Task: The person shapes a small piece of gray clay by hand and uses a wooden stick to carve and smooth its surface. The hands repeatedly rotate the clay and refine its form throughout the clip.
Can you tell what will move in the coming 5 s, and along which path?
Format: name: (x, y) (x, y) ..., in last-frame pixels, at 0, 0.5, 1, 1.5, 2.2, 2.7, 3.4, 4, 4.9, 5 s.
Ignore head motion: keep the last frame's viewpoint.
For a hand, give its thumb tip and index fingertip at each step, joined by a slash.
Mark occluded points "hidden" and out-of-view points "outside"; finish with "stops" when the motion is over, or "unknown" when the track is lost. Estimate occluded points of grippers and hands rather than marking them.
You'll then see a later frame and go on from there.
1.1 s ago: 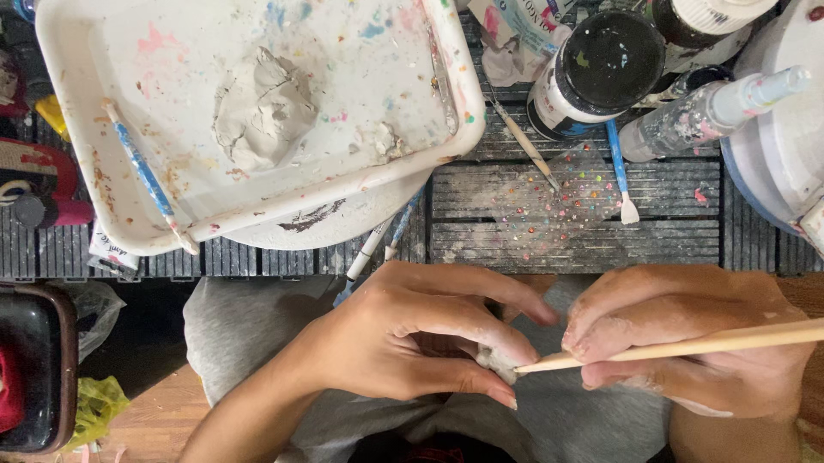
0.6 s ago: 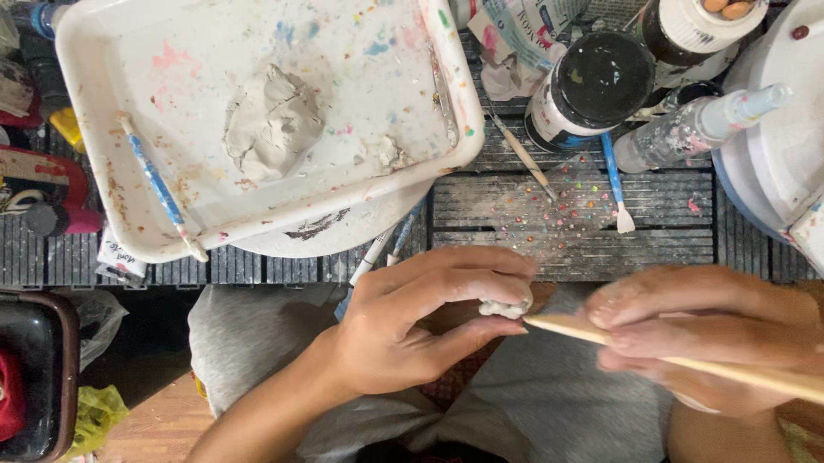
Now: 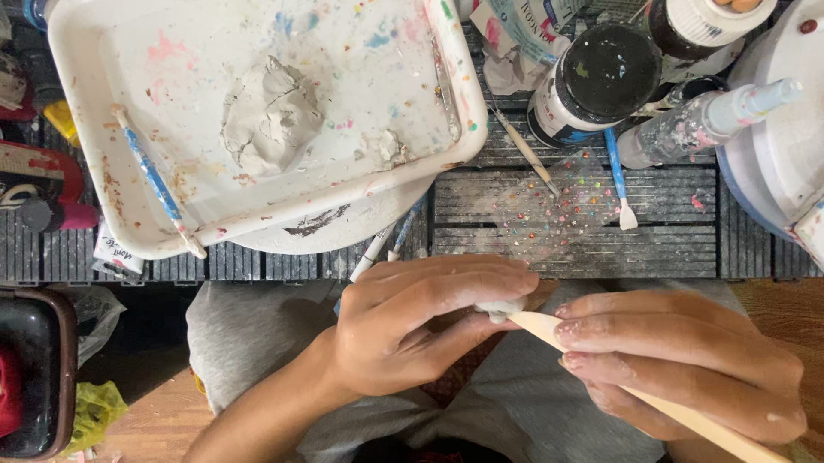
small gray clay figure: (500, 307) (504, 313) (509, 318) (501, 297) (505, 327) (491, 292) (490, 317) (495, 338) (488, 335) (488, 330)
long wooden sculpting stick: (657, 396) (664, 390) (673, 351) (689, 296) (670, 364) (684, 364) (668, 376) (665, 375) (679, 362) (673, 368)
left hand: (514, 322)/(515, 282) (506, 317)/(527, 284) (505, 325)/(522, 282) (506, 324)/(508, 246) (514, 342)/(493, 312) (503, 310)/(483, 263) (500, 330)/(494, 292) (504, 351)/(493, 320) (499, 360)/(491, 314) (500, 357)/(493, 307)
right hand: (568, 369)/(592, 352) (587, 379)/(570, 332) (545, 329)/(573, 297) (595, 307)/(626, 275) (574, 366)/(616, 330) (599, 347)/(629, 318) (589, 366)/(649, 337) (609, 379)/(626, 350) (619, 362)/(647, 349) (610, 369)/(642, 352)

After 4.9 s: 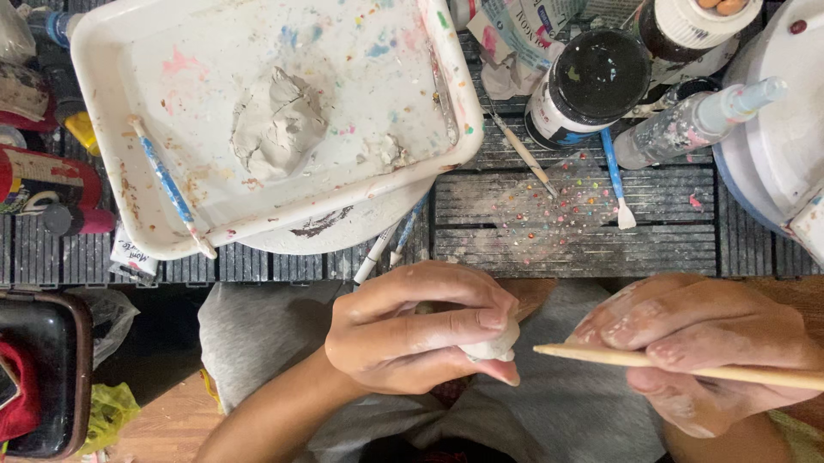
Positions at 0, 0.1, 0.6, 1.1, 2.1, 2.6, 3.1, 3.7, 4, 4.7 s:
small gray clay figure: (493, 340) (493, 335) (491, 341) (505, 307) (506, 292) (508, 307) (499, 295) (501, 285) (498, 286) (494, 263)
long wooden sculpting stick: (689, 367) (682, 373) (684, 366) (682, 367) (680, 264) (673, 228) (680, 343) (667, 381) (670, 369) (645, 366)
left hand: (504, 365)/(496, 318) (505, 362)/(497, 311) (510, 369)/(502, 322) (520, 325)/(510, 279) (520, 327)/(520, 257) (519, 349)/(516, 275) (515, 319)/(517, 275) (517, 317)/(509, 273) (511, 320)/(503, 276) (489, 295)/(493, 257)
right hand: (627, 367)/(656, 354) (617, 374)/(650, 357) (611, 370)/(651, 346) (607, 359)/(642, 339) (614, 277)/(632, 251) (620, 263)/(626, 242) (575, 329)/(598, 292) (576, 343)/(617, 322) (578, 332)/(603, 323) (554, 325)/(586, 310)

